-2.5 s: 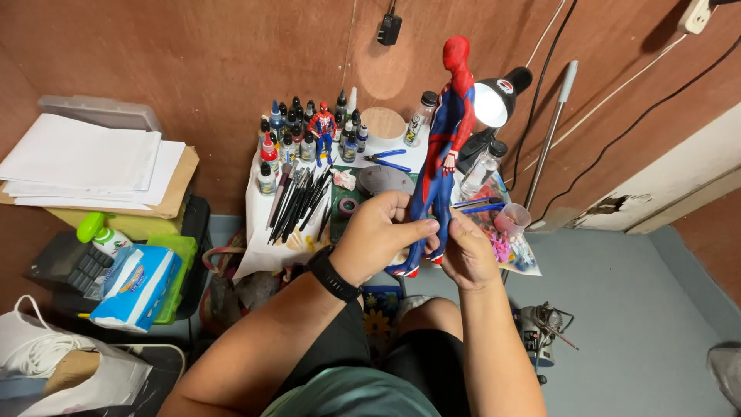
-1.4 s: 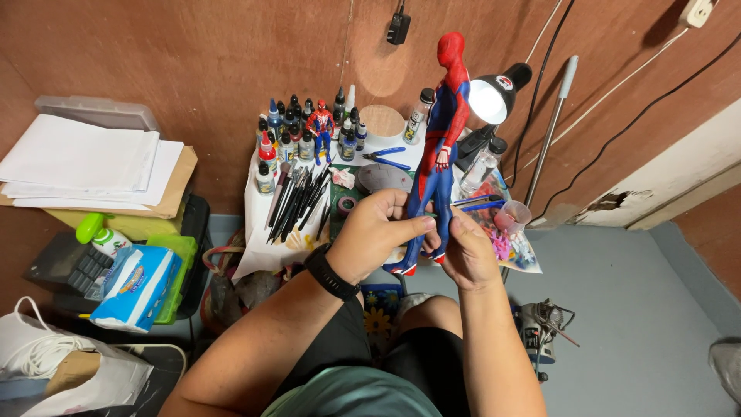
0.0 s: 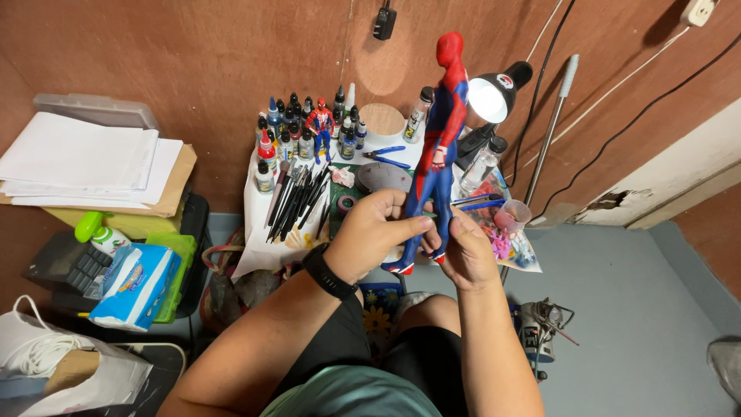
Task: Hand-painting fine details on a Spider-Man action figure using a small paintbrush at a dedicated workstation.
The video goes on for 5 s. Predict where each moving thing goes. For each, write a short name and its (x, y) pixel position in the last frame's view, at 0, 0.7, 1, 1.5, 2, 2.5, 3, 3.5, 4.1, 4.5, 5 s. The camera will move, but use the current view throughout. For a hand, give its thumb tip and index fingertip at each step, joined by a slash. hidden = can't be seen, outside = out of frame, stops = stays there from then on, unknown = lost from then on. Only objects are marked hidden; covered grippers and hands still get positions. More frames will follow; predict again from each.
large Spider-Man figure: (438, 146) (450, 146) (451, 144) (451, 143) (445, 142) (447, 141) (452, 135) (404, 136) (413, 124) (401, 110) (414, 133)
left hand: (438, 221)/(433, 211) (438, 230)/(429, 217) (444, 230)/(431, 216) (448, 230)/(433, 217) (442, 225)/(433, 214) (423, 209)/(424, 202) (418, 205)/(425, 190) (401, 200)/(414, 191) (403, 179)/(412, 184) (394, 147)/(404, 149) (428, 188)/(441, 177)
right hand: (454, 217)/(427, 206) (450, 222)/(427, 214) (455, 217)/(429, 209) (453, 220)/(427, 207) (451, 219)/(427, 217) (454, 217)/(430, 201) (457, 219)/(445, 203) (462, 227)/(459, 205) (433, 330)/(429, 324) (425, 332)/(421, 325) (462, 254)/(463, 243)

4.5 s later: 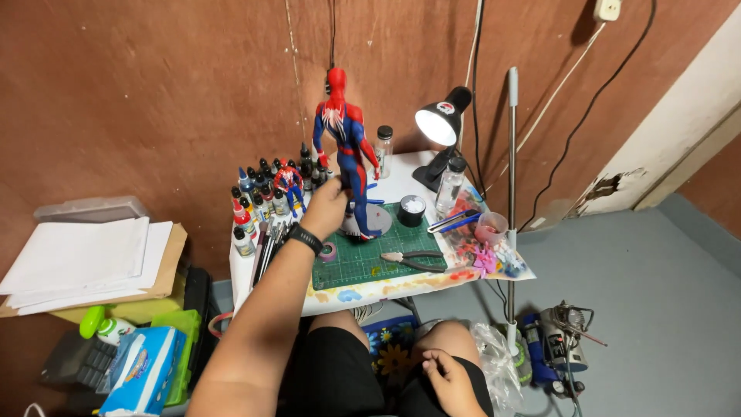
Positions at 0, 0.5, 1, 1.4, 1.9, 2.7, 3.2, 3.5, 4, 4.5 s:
large Spider-Man figure: (347, 154) (357, 174) (398, 193) (410, 175) (413, 176) (409, 177) (405, 178) (403, 180) (396, 183) (401, 176)
left hand: (348, 188)/(359, 187) (382, 221)/(393, 208) (402, 254)/(402, 253) (368, 228)/(381, 223) (399, 257)/(401, 245) (396, 267)/(397, 256) (396, 267)/(397, 254) (394, 267)/(395, 255) (395, 254)/(396, 242) (400, 249)/(399, 238)
right hand: (427, 362)/(424, 355) (435, 277)/(433, 265) (393, 237)/(391, 235) (404, 210)/(402, 215) (404, 221)/(399, 226) (400, 227)/(391, 225) (396, 227)/(387, 222) (396, 227)/(387, 226) (394, 222)/(388, 229) (396, 219)/(389, 226)

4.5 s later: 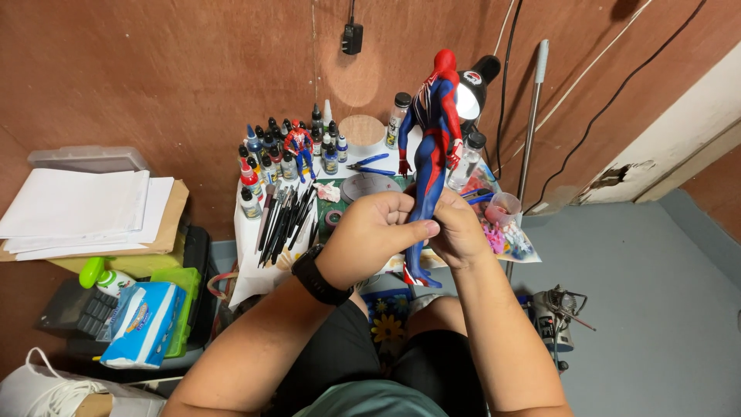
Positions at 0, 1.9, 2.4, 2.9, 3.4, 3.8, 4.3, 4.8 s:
large Spider-Man figure: (432, 148) (374, 104) (379, 125) (375, 136) stops
left hand: (426, 226)/(422, 214) (378, 160)/(377, 153) (370, 157)/(371, 145) (369, 164)/(368, 153) (366, 167)/(365, 157) (362, 169)/(358, 153) (350, 225)/(349, 217) (351, 327)/(357, 322)
right hand: (421, 194)/(413, 201) (495, 410)/(483, 396) (400, 327)/(393, 315) (403, 322)/(396, 313) (401, 322)/(395, 316) (401, 323)/(395, 317) (431, 264)/(430, 245) (428, 254)/(426, 234)

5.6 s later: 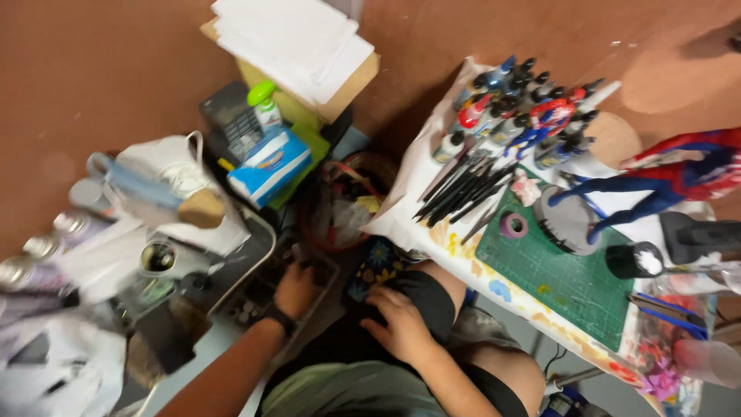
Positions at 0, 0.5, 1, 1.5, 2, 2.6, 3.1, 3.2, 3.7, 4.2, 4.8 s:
left hand: (311, 277)/(308, 273) (247, 261)/(245, 258) (246, 263)/(242, 262) (330, 283)/(346, 272) (565, 350)/(573, 353) (597, 359)/(591, 354) (482, 228)/(483, 225) (472, 229)/(473, 227) (469, 197)/(473, 214) (472, 188)/(478, 191) (474, 181)/(478, 180)
right hand: (363, 322)/(367, 302) (386, 310)/(388, 300) (390, 312)/(392, 303) (407, 315)/(406, 312) (454, 332)/(455, 345) (441, 341)/(432, 329) (440, 339)/(435, 337) (438, 336)/(439, 338) (431, 332)/(434, 334) (431, 332)/(433, 332) (440, 331)/(441, 334)

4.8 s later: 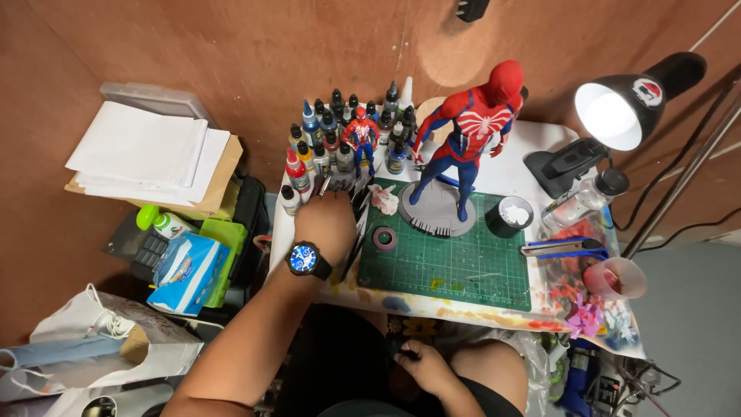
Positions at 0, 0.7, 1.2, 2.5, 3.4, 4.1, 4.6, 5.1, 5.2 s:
thin black paintbrush: hidden hidden (458, 364) (589, 249) (581, 242) (585, 245) (585, 244) (593, 240) (590, 239)
left hand: (336, 215)/(340, 211) (346, 225)/(340, 220) (453, 355)/(456, 362) (458, 312)/(460, 314) stops
right hand: (396, 356)/(400, 357) (397, 359)/(398, 356) (457, 398)/(459, 373) (598, 249)/(594, 250) (588, 236)/(583, 239) (591, 239)/(585, 240) (592, 239)/(586, 241) (600, 234)/(593, 238) (598, 232)/(591, 237)

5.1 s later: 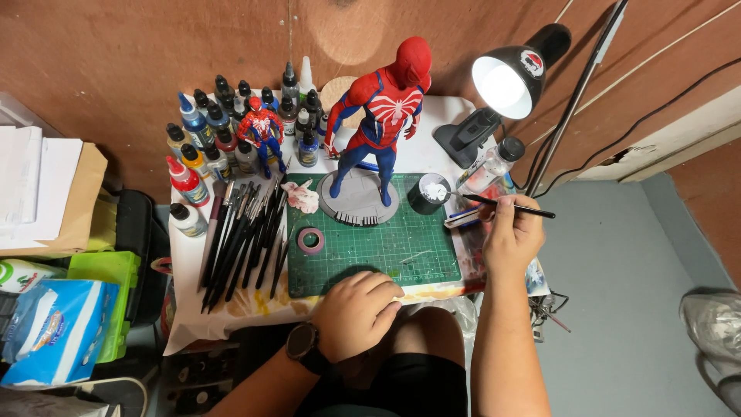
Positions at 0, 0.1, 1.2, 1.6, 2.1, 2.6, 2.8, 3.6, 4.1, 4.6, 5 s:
thin black paintbrush: (502, 205) (500, 204) (495, 206) (493, 205) (497, 230) (496, 243) (495, 243) (467, 312) (476, 313) (486, 311) (544, 285)
small white paint bottle: (190, 221) (190, 221) (190, 221) (183, 226) (271, 273) (332, 278) (238, 257) (428, 307) (434, 303) (435, 300) (428, 218)
black paint bottle cap: (178, 211) (178, 211) (178, 211) (179, 213) (274, 270) (336, 272) (239, 251) (448, 305) (458, 300) (469, 303) (521, 283)
left hand: (396, 302)/(398, 300) (396, 302)/(398, 300) (190, 234)/(154, 208) (204, 227)/(181, 210) (293, 281)/(284, 254) (346, 284)/(336, 261) (261, 261)/(249, 238) (434, 321)/(434, 290) (445, 318)/(438, 289) (440, 316)/(441, 289) (429, 234)/(427, 207)
right hand: (508, 198)/(502, 203) (506, 197)/(501, 202) (501, 197)/(494, 202) (501, 196)/(492, 203) (497, 227)/(491, 222) (496, 241)/(492, 236) (490, 238)/(490, 233) (445, 307)/(449, 307) (454, 307)/(455, 299) (464, 307)/(458, 289) (508, 288)/(515, 271)

